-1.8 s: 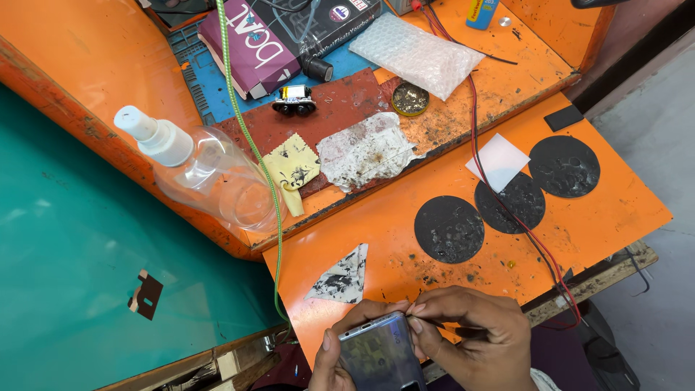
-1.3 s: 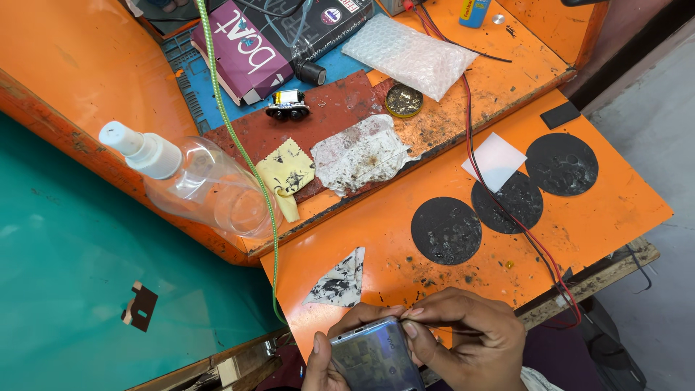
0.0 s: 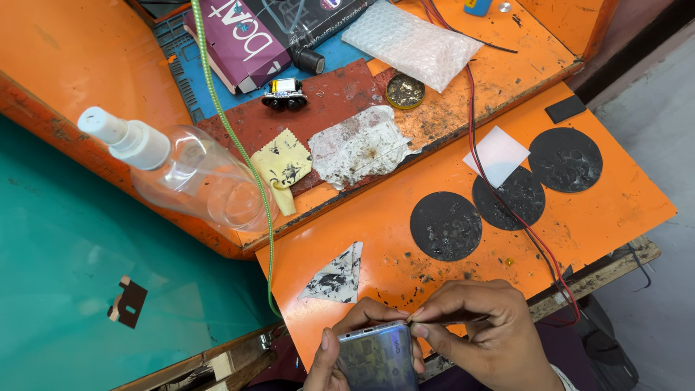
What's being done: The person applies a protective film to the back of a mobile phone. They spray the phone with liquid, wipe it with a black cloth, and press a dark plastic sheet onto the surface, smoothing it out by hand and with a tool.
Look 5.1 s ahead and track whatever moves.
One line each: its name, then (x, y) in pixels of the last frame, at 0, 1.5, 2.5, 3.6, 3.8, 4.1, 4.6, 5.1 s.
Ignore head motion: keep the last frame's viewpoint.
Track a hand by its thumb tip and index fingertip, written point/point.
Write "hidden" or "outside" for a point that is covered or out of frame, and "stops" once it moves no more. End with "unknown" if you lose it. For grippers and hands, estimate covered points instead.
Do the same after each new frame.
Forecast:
blue-silver smartphone: (377, 363) (374, 361) (371, 353) (369, 346) (371, 345) (371, 344) (374, 342) (373, 348)
thin black plastic card: (443, 319) (439, 312) (436, 288) (429, 281) (424, 284) (426, 297) (420, 317) (427, 293)
left hand: (320, 322)/(399, 322) (325, 308)/(393, 319) (317, 294)/(386, 289) (308, 300)/(384, 286) (312, 303)/(384, 285) (311, 308)/(383, 290) (316, 311)/(383, 294) (318, 311)/(389, 300)
right hand: (424, 332)/(422, 317) (420, 319)/(416, 309) (426, 299)/(429, 279) (413, 294)/(418, 267) (412, 292)/(424, 274) (409, 298)/(410, 282) (407, 301)/(408, 287) (412, 302)/(410, 290)

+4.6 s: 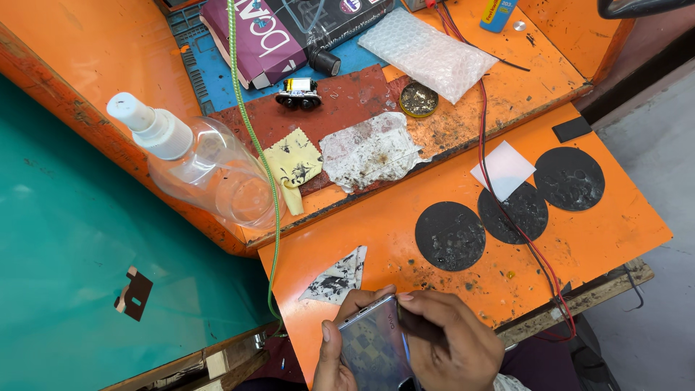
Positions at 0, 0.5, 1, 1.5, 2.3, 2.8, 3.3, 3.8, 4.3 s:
blue-silver smartphone: (375, 350) (374, 356) (375, 359) (377, 365) (373, 386) outside outside outside (359, 370)
thin black plastic card: (422, 327) (430, 303) (429, 304) (429, 306) (431, 295) (435, 310) (423, 309) (390, 290) (355, 271)
clear spray bottle: (206, 167) (206, 167) (206, 167) (206, 167) (206, 167) (206, 167) (206, 167) (206, 167) (383, 267)
left hand: (318, 316)/(385, 301) (320, 316)/(391, 308) (321, 314)/(388, 315) (328, 309)/(395, 318) (327, 307)/(394, 322) (323, 312)/(394, 334) (331, 312)/(398, 336) (303, 306)/(381, 318) (290, 299)/(363, 300)
right hand: (409, 310)/(413, 296) (414, 311)/(413, 299) (411, 313)/(411, 304) (418, 315)/(408, 311) (413, 311)/(409, 310) (416, 320)/(412, 320) (411, 320)/(402, 313) (250, 290)/(269, 205) (341, 354)/(559, 272)

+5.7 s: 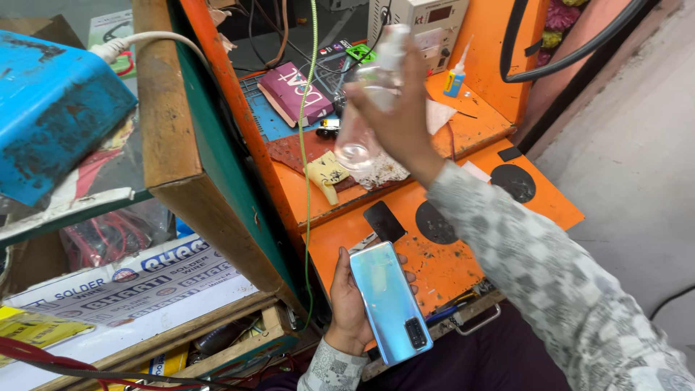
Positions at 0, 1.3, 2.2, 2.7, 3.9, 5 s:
blue-silver smartphone: (390, 303) (388, 303) (396, 316) (395, 318) (364, 276) (359, 281)
thin black plastic card: (384, 222) (405, 230) (397, 244) (390, 244) (443, 323) (432, 327)
clear spray bottle: (369, 109) (298, 119) stops
left hand: (339, 248)/(391, 245) (352, 248)/(397, 248) (365, 253)/(417, 276) (368, 254)/(420, 275) (373, 261)/(361, 261) (367, 265)/(356, 261)
right hand: (346, 87)/(392, 29) (410, 244)/(408, 242) (402, 258)/(399, 255) (394, 257)/(392, 257) (421, 312)/(424, 304) (417, 318)/(424, 310)

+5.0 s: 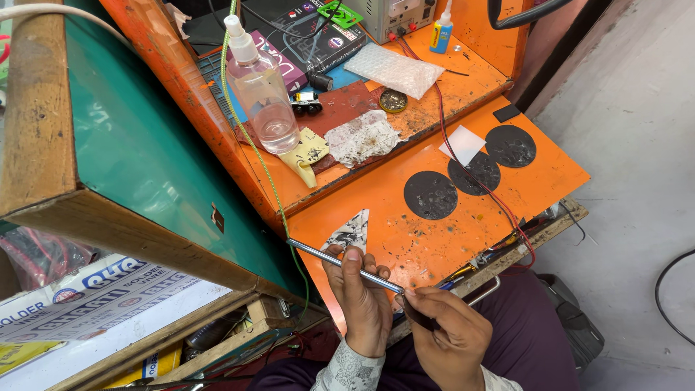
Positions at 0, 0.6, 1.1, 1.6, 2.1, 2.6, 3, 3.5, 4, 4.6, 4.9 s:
blue-silver smartphone: (344, 267) (347, 250) (369, 257) (384, 248) (388, 251) (396, 252) (395, 252) (392, 244) (407, 230) (459, 203) (472, 214)
thin black plastic card: (420, 314) (452, 288) (409, 216) stops
small SIM card tray: hidden hidden hidden hidden hidden hidden hidden (350, 252) (357, 232) (354, 194) (353, 175)
left hand: (352, 250)/(341, 246) (356, 235)/(336, 246) (380, 249)/(350, 214) (404, 265)/(363, 214) (399, 268)/(370, 219) (359, 269)/(351, 230) (360, 266)/(353, 229) (356, 250)/(350, 218) (356, 238)/(363, 239) (341, 186)/(340, 192) (343, 129)/(331, 121)
right hand: (407, 304)/(413, 295) (438, 285)/(447, 270) (396, 270)/(402, 226) (390, 305)/(385, 240) (393, 304)/(392, 234) (390, 294)/(410, 224) (391, 293)/(410, 224) (395, 273)/(415, 215) (407, 264)/(426, 203) (442, 237)/(473, 182) (518, 231)/(446, 206)

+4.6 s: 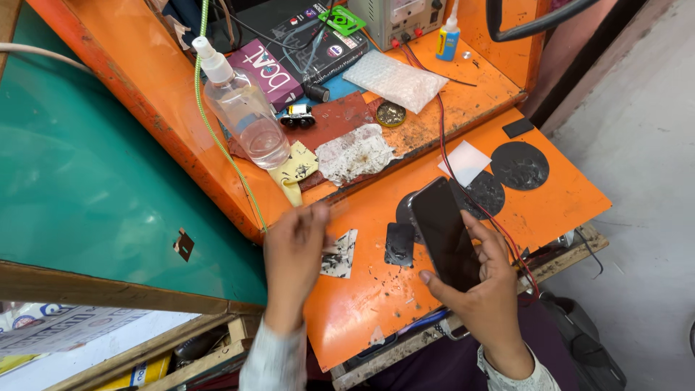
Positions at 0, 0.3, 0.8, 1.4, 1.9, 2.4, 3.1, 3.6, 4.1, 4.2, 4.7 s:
blue-silver smartphone: (445, 237) (457, 251) (429, 287) (349, 280) (405, 331) (354, 266) (351, 265) (355, 267) (366, 271) (370, 271) (403, 280)
small SIM card tray: (341, 216) (341, 196) (342, 163) stops
left hand: (322, 212)/(324, 216) (329, 149)/(318, 140) (404, 309)/(404, 294) (381, 291)/(348, 263) (410, 328)/(386, 311) (376, 270)/(339, 236) (377, 270)/(336, 236) (379, 270)/(344, 233) (388, 274)/(354, 234) (392, 275)/(359, 234) (411, 299)/(387, 246)
right hand: (425, 273)/(463, 213) (504, 277)/(431, 239) (463, 312)/(423, 250) (394, 294)/(391, 269) (398, 318)/(401, 289) (391, 317)/(379, 284) (394, 318)/(380, 288) (389, 317)/(385, 282) (393, 310)/(397, 268) (396, 313)/(402, 260) (433, 289)/(439, 250)

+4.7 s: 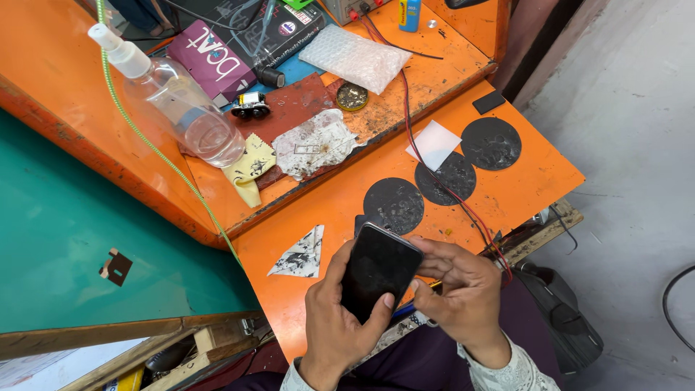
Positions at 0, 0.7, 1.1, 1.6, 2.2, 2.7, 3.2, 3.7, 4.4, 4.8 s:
blue-silver smartphone: (379, 274) (388, 282) (290, 275) (321, 282) (340, 301) (350, 310) (351, 312) (349, 311) (355, 314) (354, 313)
thin black plastic card: (362, 225) (362, 225) (362, 225) (368, 231) (413, 250) (424, 253) (427, 258) (424, 262) (429, 274) (419, 276)
left hand: (387, 295)/(360, 238) (403, 313)/(375, 247) (287, 273)/(314, 243) (278, 260)/(335, 234) (293, 269)/(359, 250) (303, 279)/(377, 271) (302, 283)/(375, 265) (303, 283)/(375, 268) (307, 293)/(382, 278) (310, 294)/(378, 276)
right hand: (412, 281)/(417, 238) (437, 280)/(450, 258) (414, 253)/(418, 238) (375, 252)/(374, 213) (408, 266)/(404, 253) (410, 268)/(415, 270) (412, 276)/(410, 266) (409, 272)/(409, 260) (414, 278)/(420, 265) (412, 280)/(421, 270)

